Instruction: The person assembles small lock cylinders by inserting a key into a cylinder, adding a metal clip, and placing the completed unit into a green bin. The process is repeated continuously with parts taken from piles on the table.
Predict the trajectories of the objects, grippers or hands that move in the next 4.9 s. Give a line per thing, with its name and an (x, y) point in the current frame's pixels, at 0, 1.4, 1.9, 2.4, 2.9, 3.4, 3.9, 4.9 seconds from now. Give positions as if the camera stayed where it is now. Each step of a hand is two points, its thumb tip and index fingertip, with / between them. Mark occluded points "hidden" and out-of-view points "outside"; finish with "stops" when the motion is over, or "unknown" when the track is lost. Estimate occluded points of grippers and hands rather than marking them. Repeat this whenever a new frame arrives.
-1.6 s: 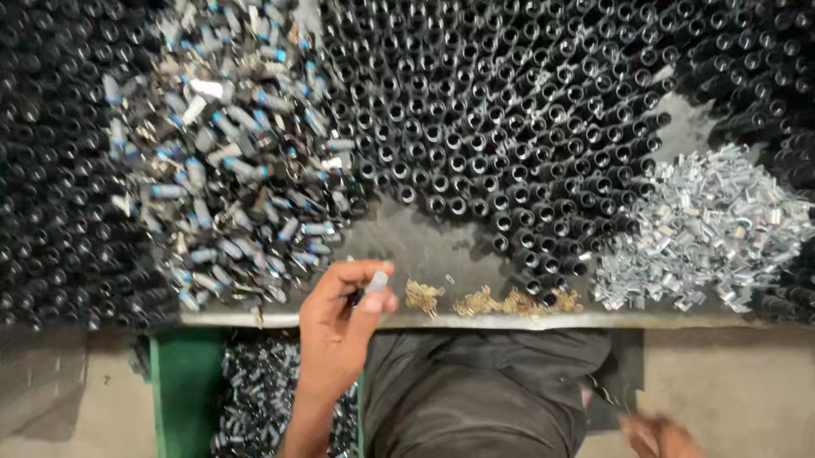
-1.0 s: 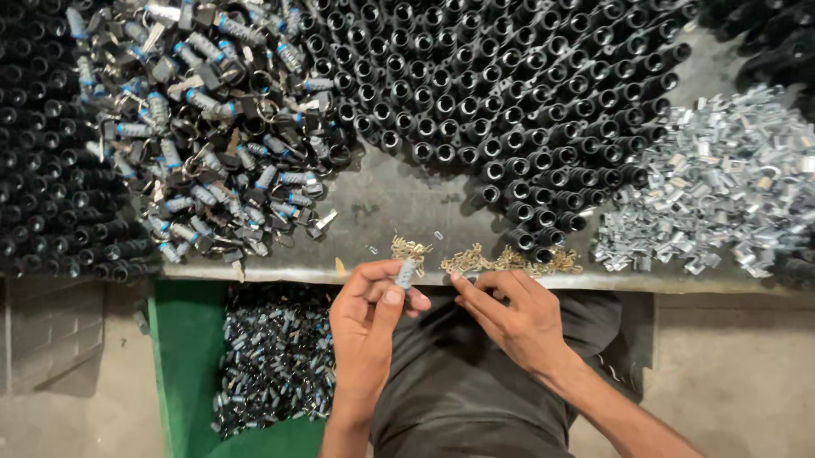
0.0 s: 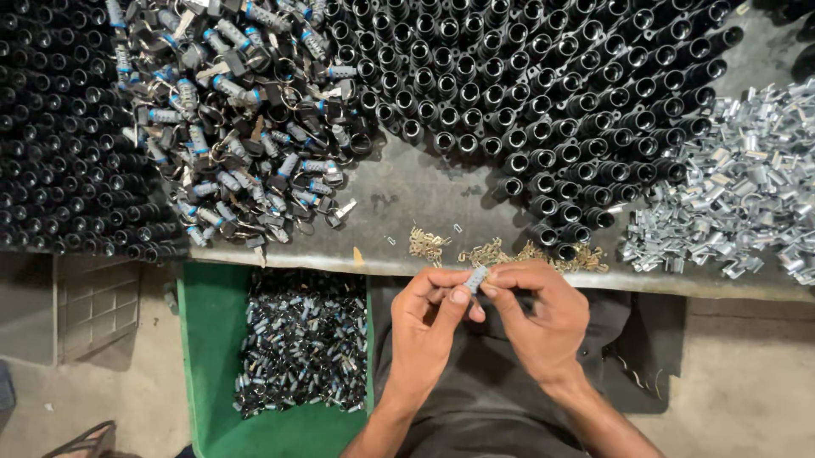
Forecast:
grey lock cylinder with key: hidden hidden hidden (391, 229) (477, 271) (487, 268) (542, 276) hidden
black tubular lock housing: (511, 188) (490, 286) hidden hidden hidden hidden hidden hidden
black tubular lock housing: (444, 144) (444, 144) (444, 144) (444, 144) (444, 144) (444, 144) (444, 141) (538, 292)
left hand: (464, 291)/(470, 280) (474, 298)/(493, 281) (310, 167)/(306, 157) (379, 235)/(386, 233) (467, 280)/(471, 270) (473, 275)/(480, 265) (447, 148)/(435, 142) (517, 309)/(529, 256)
right hand: (490, 284)/(499, 275) (503, 302)/(508, 294) (486, 322)/(481, 296) (483, 277)/(487, 268) (494, 274)/(505, 268) (501, 269)/(514, 262) (547, 275)/(530, 265) (523, 316)/(545, 296)

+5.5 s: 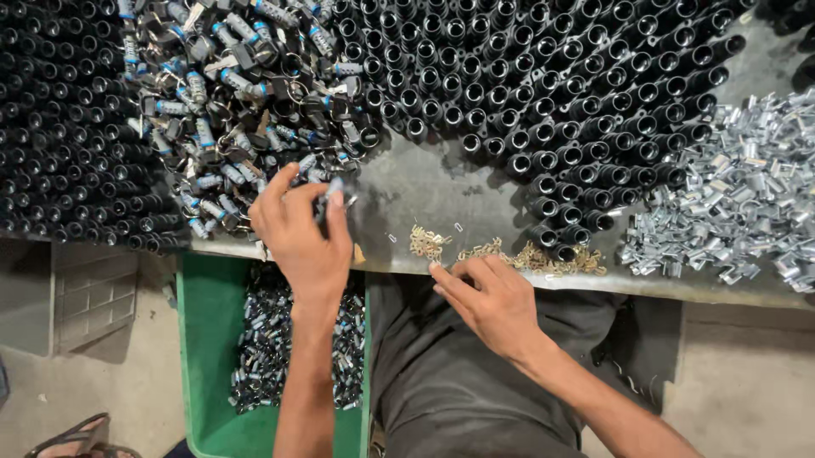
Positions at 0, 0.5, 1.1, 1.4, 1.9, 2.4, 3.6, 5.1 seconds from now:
grey lock cylinder with key: (335, 192) (453, 286) (544, 286) (532, 271) (488, 273) hidden hidden hidden
grey lock cylinder with key: hidden hidden hidden hidden hidden hidden (450, 272) (486, 277)
black tubular lock housing: (471, 144) (471, 144) (471, 144) (467, 158) (474, 271) (535, 293) hidden hidden
black tubular lock housing: (415, 129) (415, 129) (415, 129) (415, 129) (415, 129) (415, 129) (415, 129) (463, 277)
left hand: (337, 196)/(320, 190) (445, 297)/(449, 282) (476, 210)/(466, 199) (473, 187)/(467, 184) (470, 277)/(496, 258) (513, 309)/(532, 259) (437, 276)/(453, 266) (474, 283)/(472, 261)
right hand: (444, 289)/(436, 269) (470, 292)/(480, 285) (542, 286)/(523, 277) (536, 271)/(518, 263) (497, 290)/(495, 273) (520, 305)/(528, 287) (477, 279)/(479, 266) (498, 290)/(493, 269)

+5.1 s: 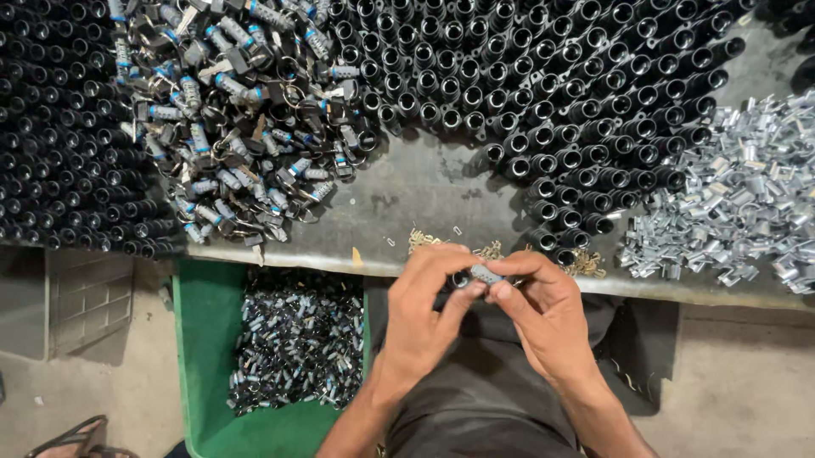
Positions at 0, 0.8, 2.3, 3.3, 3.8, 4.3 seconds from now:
grey lock cylinder with key: hidden hidden (490, 297) (534, 309) (539, 307) (542, 306)
black tubular lock housing: (461, 279) (519, 294) hidden hidden hidden hidden
left hand: (473, 281)/(470, 260) (491, 302)/(500, 254) (475, 295)/(482, 292) (521, 308)/(521, 306) (522, 306)/(525, 307) (528, 308)/(529, 307)
right hand: (497, 288)/(492, 267) (489, 306)/(503, 284) (502, 300)/(508, 282) (553, 319)/(560, 309) (554, 321)/(565, 314) (559, 317)/(571, 313)

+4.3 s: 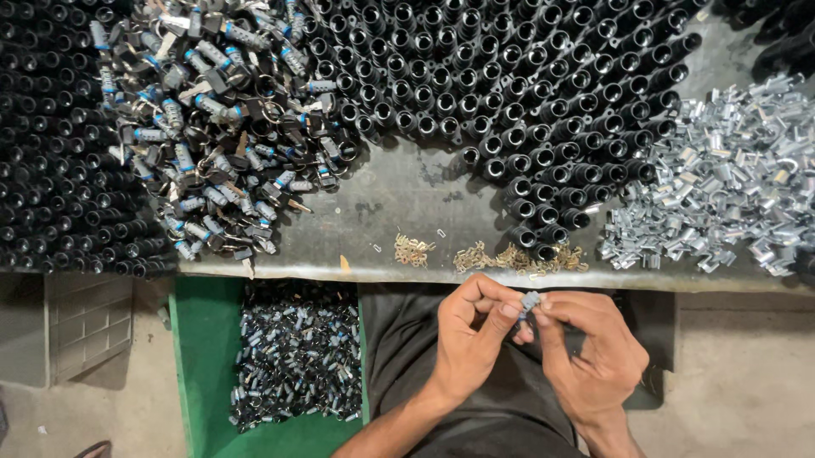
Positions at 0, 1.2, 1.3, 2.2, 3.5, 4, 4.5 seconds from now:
grey lock cylinder with key: (527, 304) (513, 284) (506, 286) hidden hidden hidden hidden
grey lock cylinder with key: hidden hidden hidden hidden (446, 266) (523, 274) (505, 249)
black tubular lock housing: (525, 239) (473, 294) (471, 295) (515, 297) hidden hidden hidden
black tubular lock housing: (469, 156) (469, 156) (469, 156) (469, 156) (469, 156) (469, 156) (465, 239)
left hand: (513, 307)/(515, 306) (502, 291)/(488, 269) (492, 299)/(491, 273) (490, 324)/(496, 293) (431, 274)/(442, 263) (473, 243)/(475, 235) (474, 246)/(472, 223)
right hand: (544, 314)/(555, 310) (529, 304)/(520, 270) (519, 307)/(517, 282) (497, 320)/(512, 297) (465, 267)/(471, 257) (534, 278)/(520, 265) (511, 265)/(500, 232)

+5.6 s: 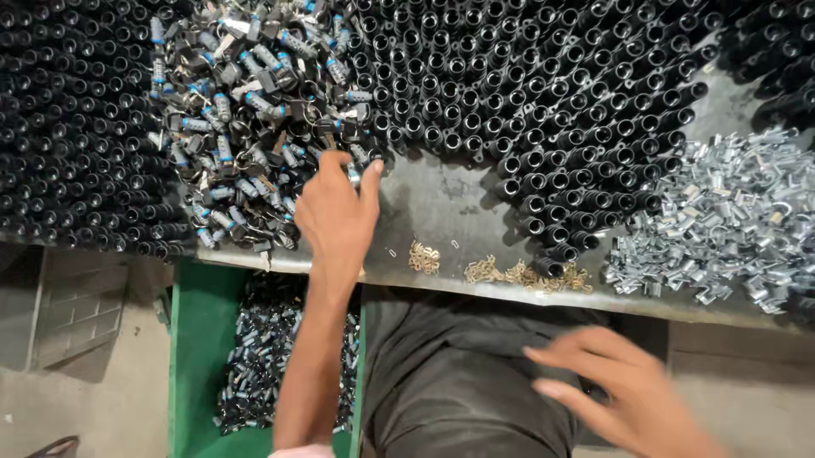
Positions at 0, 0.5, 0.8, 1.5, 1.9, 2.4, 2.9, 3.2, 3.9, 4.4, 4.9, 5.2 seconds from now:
grey lock cylinder with key: hidden (332, 183) (434, 260) (479, 275) (519, 284) (488, 264) hidden hidden hidden hidden hidden hidden
grey lock cylinder with key: hidden hidden hidden hidden hidden hidden hidden hidden (381, 153) (361, 172) (446, 273) (463, 279)
black tubular lock housing: hidden hidden hidden hidden hidden (454, 246) (460, 283) (461, 298) (548, 347) hidden hidden hidden
left hand: (381, 158)/(349, 155) (340, 178)/(339, 171) (430, 275)/(436, 248) (469, 284)/(472, 276) (469, 242)/(464, 238) (462, 252)/(460, 231) (449, 279)/(470, 267) (455, 305)/(472, 291) (391, 161)/(375, 152) (363, 181)/(352, 171) (431, 279)/(443, 269) (451, 288)/(460, 275)
right hand: (547, 394)/(538, 356) (450, 298)/(454, 267) (477, 292)/(480, 279) (496, 282)/(506, 277) (526, 283)/(511, 269) (496, 276)/(483, 251) (474, 296)/(476, 281) (471, 307)/(479, 295) (548, 322)/(547, 336) (482, 316)/(479, 288) (479, 288)/(478, 279) (479, 283)/(487, 272)

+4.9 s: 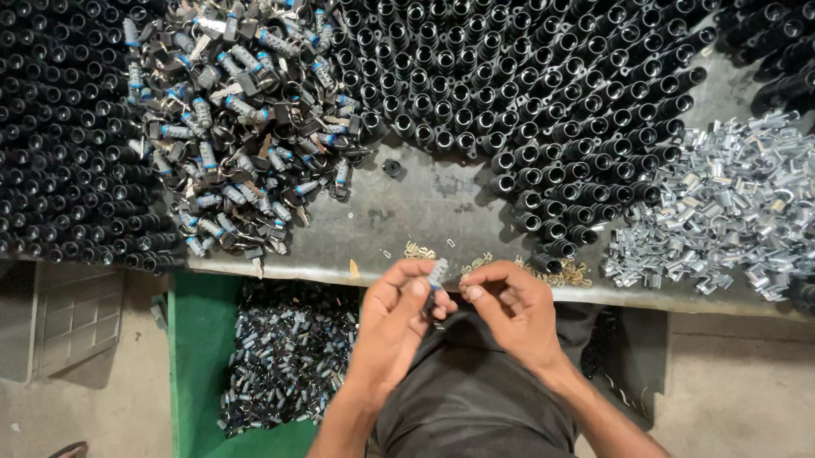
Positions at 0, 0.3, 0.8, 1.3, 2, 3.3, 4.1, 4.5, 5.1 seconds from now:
grey lock cylinder with key: (437, 275) (454, 281) (558, 290) (525, 276) (484, 288) hidden hidden hidden hidden
black tubular lock housing: (504, 184) (504, 184) (504, 184) (466, 261) (454, 282) (448, 309) (361, 274) (406, 322) (601, 369)
left hand: (421, 282)/(433, 270) (442, 291)/(451, 276) (495, 232)/(492, 215) (464, 271)/(469, 242) (456, 294)/(476, 273) (459, 332)/(427, 284) (351, 267)/(354, 266) (424, 326)/(397, 293) (365, 189)/(347, 175)
right hand: (472, 288)/(470, 279) (471, 284)/(479, 272) (557, 300)/(539, 280) (529, 283)/(512, 256) (493, 301)/(489, 282) (476, 291)/(470, 283) (395, 285)/(376, 264) (421, 291)/(412, 288) (608, 387)/(601, 392)

